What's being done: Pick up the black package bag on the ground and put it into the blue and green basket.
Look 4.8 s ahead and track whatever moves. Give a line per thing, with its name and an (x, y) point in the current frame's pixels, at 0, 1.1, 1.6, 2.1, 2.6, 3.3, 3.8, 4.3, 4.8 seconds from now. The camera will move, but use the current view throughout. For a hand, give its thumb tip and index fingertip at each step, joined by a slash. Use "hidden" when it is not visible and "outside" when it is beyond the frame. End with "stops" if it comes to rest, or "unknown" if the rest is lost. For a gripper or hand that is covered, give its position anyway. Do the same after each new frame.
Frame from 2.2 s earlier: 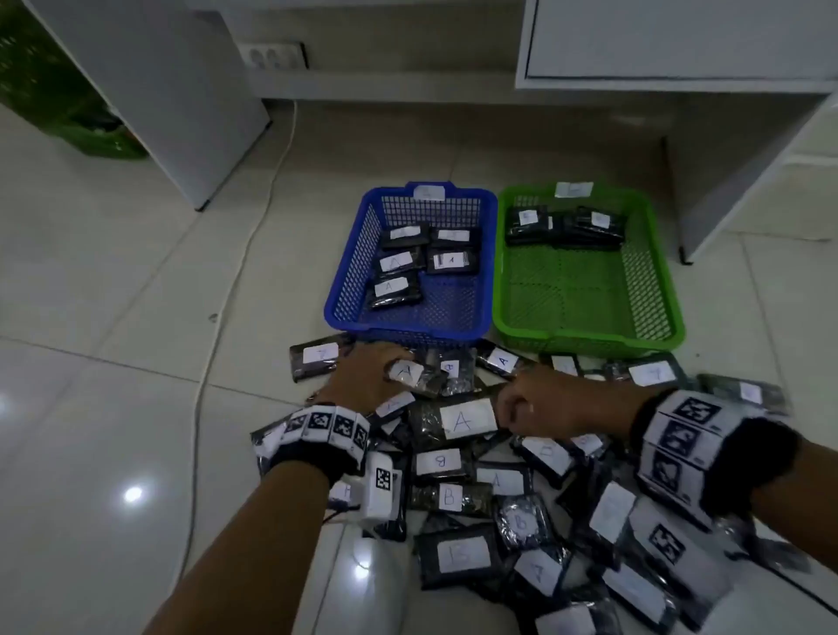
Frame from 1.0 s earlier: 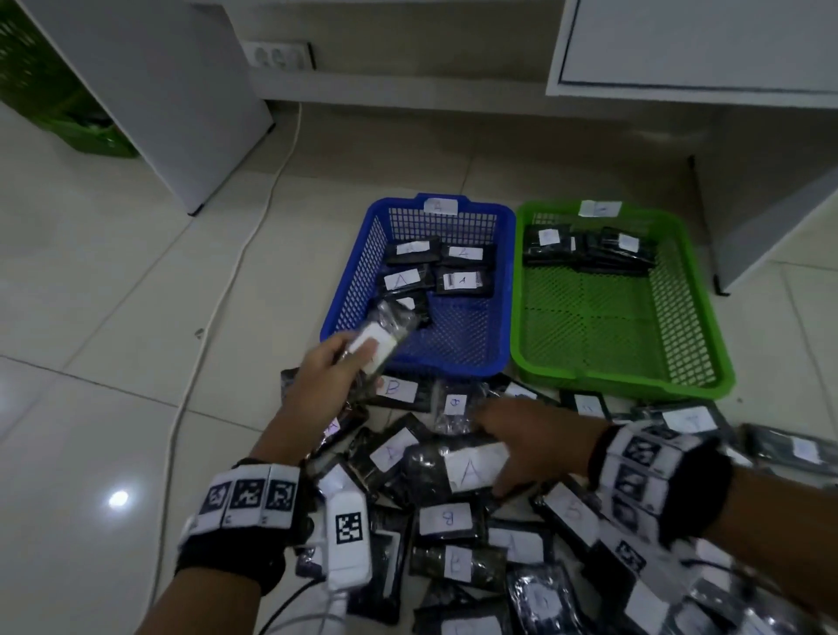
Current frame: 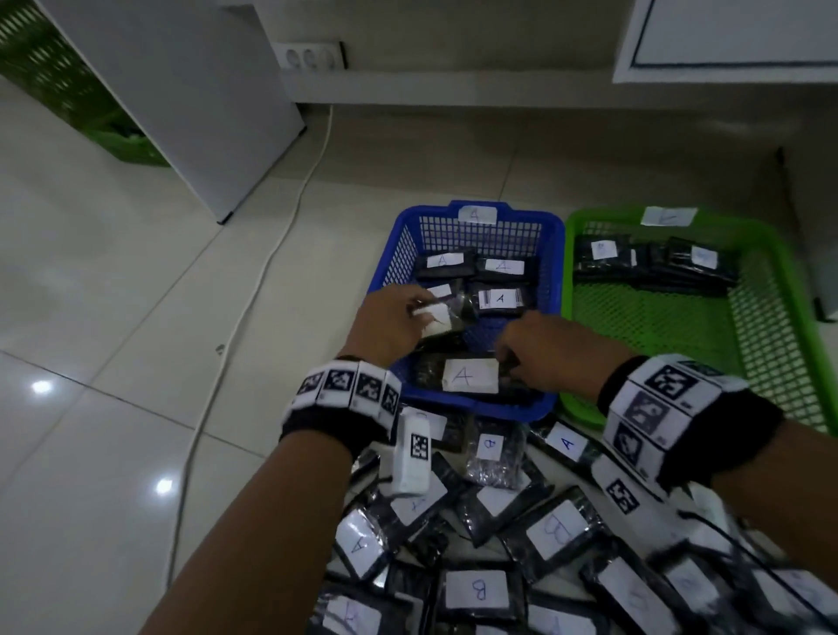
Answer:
black package labelled A: (422, 498) (431, 487) (464, 483) (442, 366) (464, 352) (491, 335) stops
small black package labelled A: (567, 441) (567, 441) (567, 441) (561, 468) (507, 365) hidden hidden hidden hidden
black package labelled B: (428, 423) (428, 423) (428, 423) (428, 423) (428, 423) (430, 428) (419, 440) (462, 384) (620, 381)
small shiny package labelled B: (492, 449) (492, 449) (492, 449) (492, 449) (492, 449) (492, 449) (486, 458) (545, 436) (695, 389)
left hand: (424, 313)/(429, 298) (432, 526)/(408, 507) (468, 507)/(456, 483) (419, 373)/(418, 358) (393, 336)/(396, 322) (453, 426)/(395, 414) (418, 429)/(407, 438) (445, 385)/(461, 376) (630, 379)/(631, 339)
right hand: (514, 364)/(496, 357) (574, 470)/(578, 465) (587, 492)/(581, 499) (565, 499)/(572, 470) (503, 395)/(503, 354) (488, 449)/(486, 459) (471, 485)/(481, 433) (557, 475)/(569, 388) (712, 369)/(723, 347)

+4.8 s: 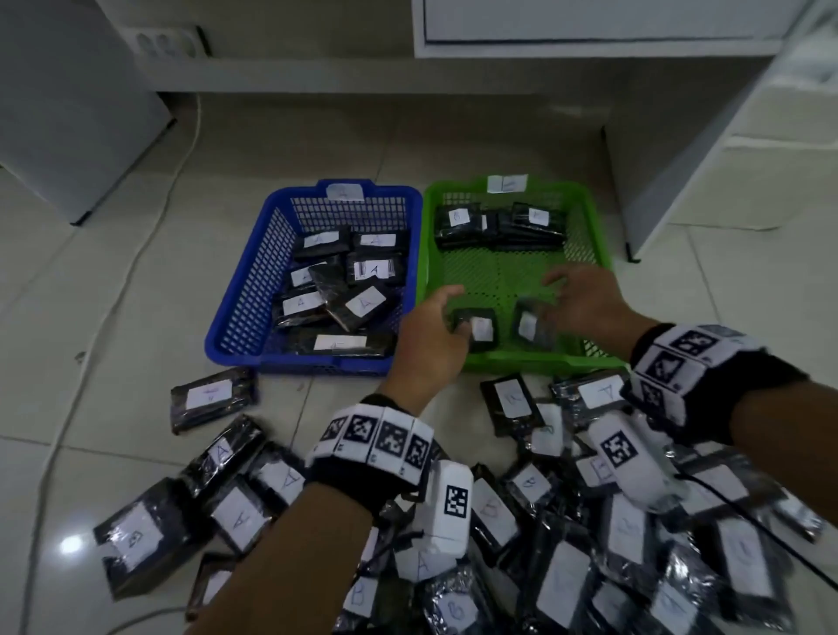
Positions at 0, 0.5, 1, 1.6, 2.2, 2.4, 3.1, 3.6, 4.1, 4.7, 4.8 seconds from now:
black package with white label: (511, 401) (511, 401) (507, 402) (479, 309) (473, 319) (471, 322) (464, 333) stops
small black package with white label: (547, 428) (547, 428) (545, 422) (544, 295) (528, 312) (524, 318) (508, 335) stops
thick black package labelled B: (141, 535) (141, 535) (141, 535) (141, 535) (141, 535) (141, 535) (179, 519) (192, 438) (433, 282) (471, 285) (471, 285)
narrow black package labelled A: (220, 453) (220, 453) (220, 453) (220, 453) (220, 453) (220, 453) (220, 453) (183, 451) (247, 385) (294, 334) (294, 334)
left hand: (466, 319)/(466, 285) (458, 403)/(456, 394) (517, 414)/(509, 423) (476, 316)/(463, 286) (238, 388)/(239, 368) (147, 454)/(150, 438) (159, 490)/(155, 517) (204, 449)/(204, 432) (257, 416)/(250, 381) (240, 368)/(237, 370) (263, 400)/(265, 407)
right hand: (535, 304)/(544, 285) (544, 446)/(545, 413) (527, 448)/(562, 412) (531, 299)/(565, 286) (345, 340)/(339, 318) (270, 385)/(274, 375) (170, 544)/(200, 490) (199, 433)/(220, 395) (433, 263)/(458, 265) (423, 289)/(428, 269) (366, 339)/(363, 335)

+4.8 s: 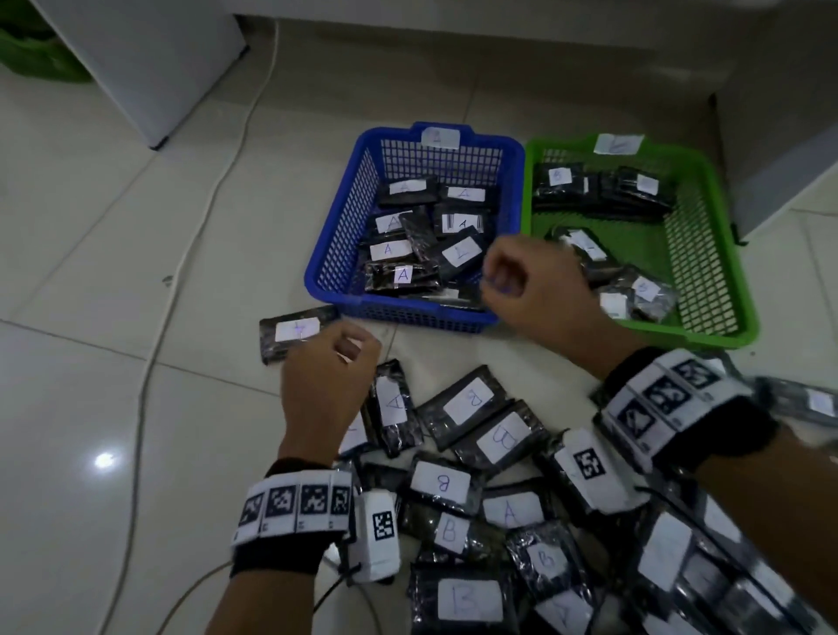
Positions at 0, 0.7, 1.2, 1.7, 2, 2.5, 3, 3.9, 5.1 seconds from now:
black package labelled A: (392, 403) (393, 417) (435, 267) (460, 274) stops
black package labelled B: (465, 403) (455, 402) (582, 271) (601, 293) (612, 294) stops
black package labelled B: (500, 439) (500, 439) (500, 439) (500, 439) (500, 439) (492, 437) (601, 308) (658, 319) (658, 319)
black package labelled B: (441, 481) (441, 481) (441, 481) (441, 481) (441, 481) (449, 486) (513, 302) hidden hidden
black package labelled B: (579, 475) (579, 475) (579, 475) (579, 475) (579, 475) (579, 475) (579, 475) (579, 475) (606, 222)
small shiny package labelled B: (624, 457) (624, 457) (624, 457) (624, 457) (624, 457) (624, 457) (624, 457) (624, 457) (677, 236)
left hand: (370, 338)/(371, 345) (396, 396)/(384, 374) (408, 266)/(415, 241) (444, 269)/(446, 236) (431, 297)/(441, 282) (443, 513)/(450, 463) (513, 313)/(507, 290) (553, 447)/(557, 428) (643, 230)/(616, 185)
right hand: (489, 287)/(490, 282) (476, 409)/(467, 387) (602, 266)/(595, 254) (620, 272)/(617, 262) (534, 327)/(520, 325) (503, 449)/(491, 415) (603, 305)/(614, 300) (633, 442)/(611, 439) (687, 232)/(703, 227)

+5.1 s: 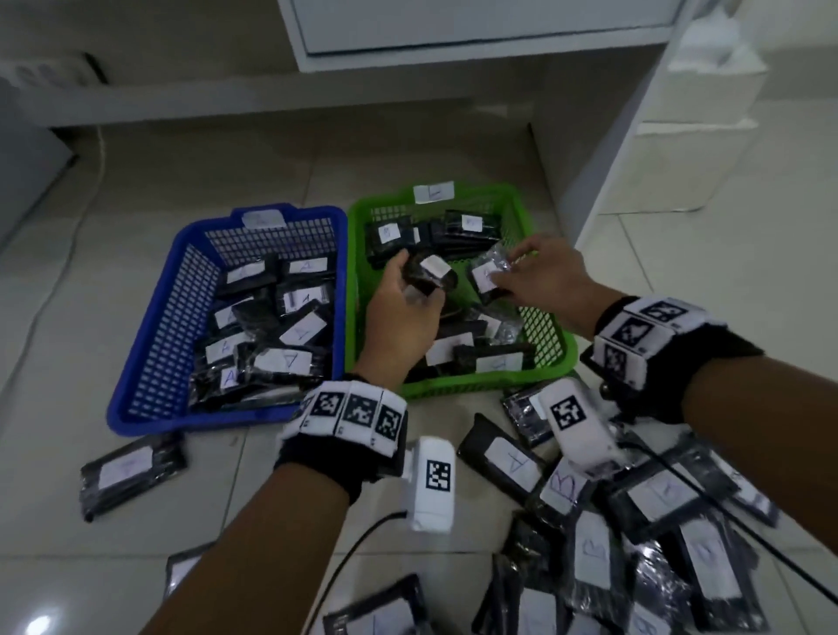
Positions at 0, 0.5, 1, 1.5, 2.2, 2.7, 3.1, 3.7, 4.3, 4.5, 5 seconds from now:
small shiny package labelled B: (490, 275) (503, 322) stops
black package labelled A: (504, 460) (504, 460) (495, 466) (450, 448) (204, 340) (192, 351) (192, 351) (192, 351) (192, 351) (192, 351) hidden
wide black package labelled A: (530, 412) (530, 412) (527, 412) (520, 446) (282, 290) (288, 311) stops
small black package labelled A: (187, 568) (187, 568) (187, 568) (187, 568) (187, 568) (187, 568) (187, 568) (178, 582) (86, 387) (150, 337) (170, 358)
black package labelled A: hidden outside outside outside outside outside outside outside (214, 336) (252, 283) (268, 281)
left hand: (443, 284)/(411, 244) (539, 423)/(540, 432) (513, 494)/(484, 442) (439, 456)/(454, 430) (198, 353)/(201, 334) (122, 397)/(127, 379) (158, 607)/(151, 584) (180, 611)/(158, 604) (70, 398)/(79, 385) (142, 343)/(153, 333) (104, 426)/(108, 404)
right hand: (491, 273)/(505, 265) (549, 376)/(540, 386) (563, 414)/(541, 406) (536, 435)/(510, 416) (285, 289)/(292, 293) (246, 371)/(254, 366) (203, 552)/(200, 539) outside/(228, 617) (191, 341)/(206, 322) (236, 294)/(241, 277) (151, 352)/(163, 352)

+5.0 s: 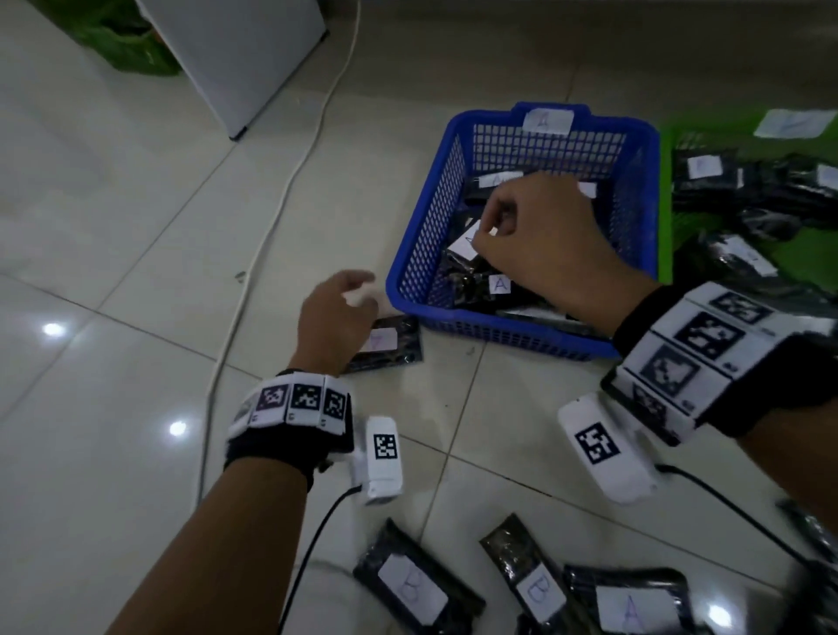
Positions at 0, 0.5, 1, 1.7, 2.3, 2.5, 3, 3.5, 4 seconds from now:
glossy black package labelled A: (385, 342) (372, 366) (325, 414) (528, 245) (493, 251) stops
black package labelled B: (415, 587) (415, 587) (432, 597) (660, 308) (763, 253) stops
narrow olive-black package labelled B: (537, 587) (537, 587) (537, 587) (537, 587) (537, 587) (537, 587) (548, 599) (697, 359) outside
black package labelled A: (632, 606) (632, 606) (632, 606) (632, 606) (632, 606) (632, 606) (620, 600) (780, 497) outside
left hand: (369, 295)/(371, 275) (386, 354)/(369, 355) (326, 394)/(330, 361) (508, 245)/(495, 232) (624, 347)/(633, 336) (619, 470)/(647, 465) (520, 595)/(534, 557) (659, 359)/(661, 354) outside
right hand: (475, 231)/(485, 234) (431, 404)/(419, 390) (413, 624)/(388, 547) (684, 268)/(694, 265) (781, 374)/(768, 368) (701, 509)/(686, 490) (635, 623)/(638, 573) (799, 509)/(789, 471) outside

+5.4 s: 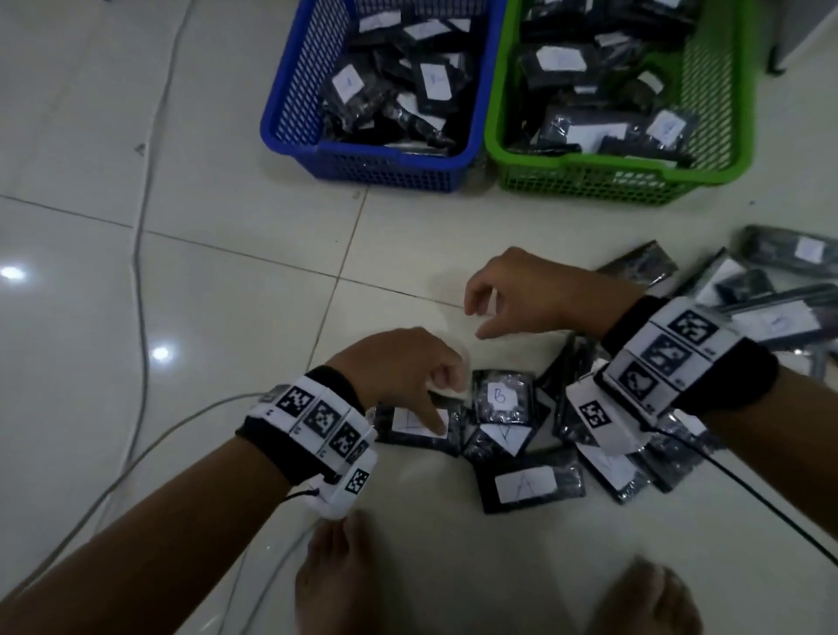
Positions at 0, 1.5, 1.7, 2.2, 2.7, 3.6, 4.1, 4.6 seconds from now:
large black package labelled B: (419, 423) (600, 76) (589, 72) stops
shiny square package labelled B: (501, 397) (661, 95) (665, 95) stops
black package labelled A: hidden (415, 346) (415, 346) (415, 346) (419, 340) (360, 46) (373, 49) (373, 49)
black package labelled A: (503, 437) (503, 437) (503, 437) (503, 437) (503, 437) (439, 78) (435, 90) (435, 90)
left hand: (445, 432)/(457, 391) (609, 69)/(606, 31) (586, 67)/(592, 29) (436, 323)/(445, 292) (439, 356)/(421, 342) (349, 39)/(340, 24) (463, 229)/(462, 221) (545, 505)/(522, 441)
right hand: (477, 334)/(470, 315) (680, 69)/(716, 68) (684, 80)/(717, 42) (517, 303)/(505, 293) (516, 379)/(502, 356) (436, 72)/(475, 68) (482, 237)/(478, 221) (588, 364)/(568, 319)

